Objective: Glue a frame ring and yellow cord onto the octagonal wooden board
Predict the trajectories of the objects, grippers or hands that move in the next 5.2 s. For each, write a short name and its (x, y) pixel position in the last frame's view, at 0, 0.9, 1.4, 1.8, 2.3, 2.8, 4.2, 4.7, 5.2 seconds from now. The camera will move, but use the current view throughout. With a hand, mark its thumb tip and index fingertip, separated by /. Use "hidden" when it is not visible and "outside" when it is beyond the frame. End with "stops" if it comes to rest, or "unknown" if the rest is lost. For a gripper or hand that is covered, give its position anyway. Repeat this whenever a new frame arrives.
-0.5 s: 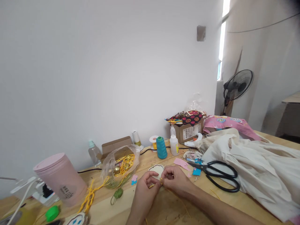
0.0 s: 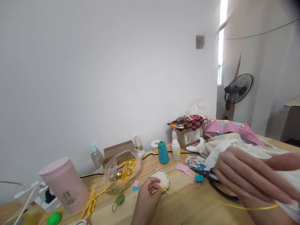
yellow cord: (176, 192) (164, 187) (165, 187) (165, 187) (165, 186) (165, 186) (166, 188) (165, 186) (164, 185)
left hand: (162, 188)/(160, 182) (163, 187)/(165, 189) (163, 187)/(165, 191) (164, 187)/(165, 192) (165, 188)/(166, 188) (164, 188)/(165, 188) (167, 189)/(170, 199) (165, 187)/(166, 185) (165, 187)/(168, 186)
right hand: (209, 195)/(221, 186) (171, 181)/(170, 185) (174, 178)/(172, 181) (167, 188)/(165, 188) (168, 182)/(167, 185) (170, 178)/(168, 182) stops

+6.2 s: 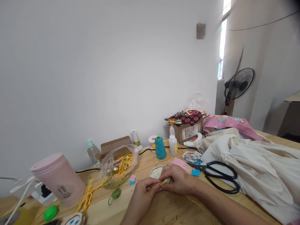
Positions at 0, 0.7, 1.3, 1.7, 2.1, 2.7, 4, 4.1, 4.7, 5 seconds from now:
right hand: (163, 187)/(158, 184) (160, 185)/(158, 183) (161, 186)/(160, 185) (161, 182)/(162, 186) (161, 182)/(162, 185) (161, 181)/(163, 184) (161, 178)/(163, 181) (161, 178)/(163, 181) (162, 176)/(164, 180) (164, 175)/(158, 180)

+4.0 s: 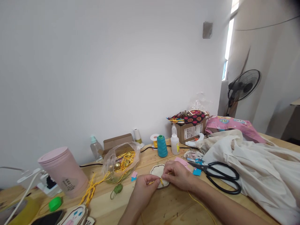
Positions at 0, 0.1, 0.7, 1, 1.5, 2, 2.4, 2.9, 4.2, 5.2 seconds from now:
left hand: (160, 179)/(163, 182) (160, 179)/(163, 182) (159, 179)/(162, 183) (160, 178)/(161, 181) (163, 182)/(164, 184) (162, 176)/(160, 186) (161, 176)/(161, 185) (161, 177)/(161, 184) (161, 180)/(158, 177) (161, 180)/(160, 174)
right hand: (163, 175)/(164, 178) (163, 175)/(164, 178) (163, 174)/(165, 177) (166, 172)/(160, 177) (163, 179)/(160, 179) (164, 179)/(162, 180) (160, 184)/(159, 180) (163, 182)/(160, 179) (163, 182)/(162, 182) (167, 183)/(166, 183)

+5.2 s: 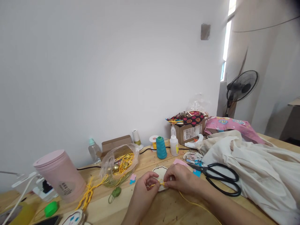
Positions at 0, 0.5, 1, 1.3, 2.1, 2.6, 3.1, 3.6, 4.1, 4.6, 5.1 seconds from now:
left hand: (159, 183)/(159, 177) (160, 182)/(161, 184) (160, 181)/(161, 186) (161, 181)/(161, 180) (164, 184)/(163, 182) (160, 181)/(163, 183) (160, 181)/(160, 182) (161, 183)/(161, 184) (161, 183)/(162, 187) stops
right hand: (166, 186)/(165, 186) (171, 176)/(169, 178) (163, 176)/(165, 177) (165, 169)/(166, 171) (166, 167)/(168, 169) (159, 184)/(156, 180) (162, 180)/(159, 182) (162, 180)/(159, 183) (163, 185)/(160, 184) (163, 184)/(160, 183) (163, 179)/(159, 180)

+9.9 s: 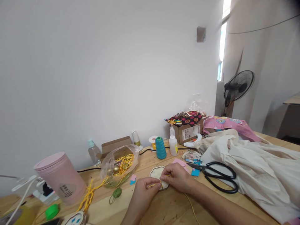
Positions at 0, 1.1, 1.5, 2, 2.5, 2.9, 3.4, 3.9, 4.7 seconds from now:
yellow cord: (161, 181) (162, 181) (160, 181) (159, 179) (158, 180) (158, 180) (168, 179) (163, 183) (165, 183)
left hand: (161, 183)/(164, 183) (161, 182)/(163, 185) (160, 182)/(164, 184) (161, 178)/(162, 184) (161, 180)/(159, 180) (160, 181)/(156, 175) (160, 183)/(157, 178) stops
right hand: (162, 177)/(162, 179) (165, 169)/(163, 172) (161, 180)/(155, 179) (162, 179)/(160, 181) (159, 182)/(159, 182) (159, 180)/(158, 184) (201, 145)/(202, 165) (166, 183)/(162, 181) (166, 179)/(166, 181)

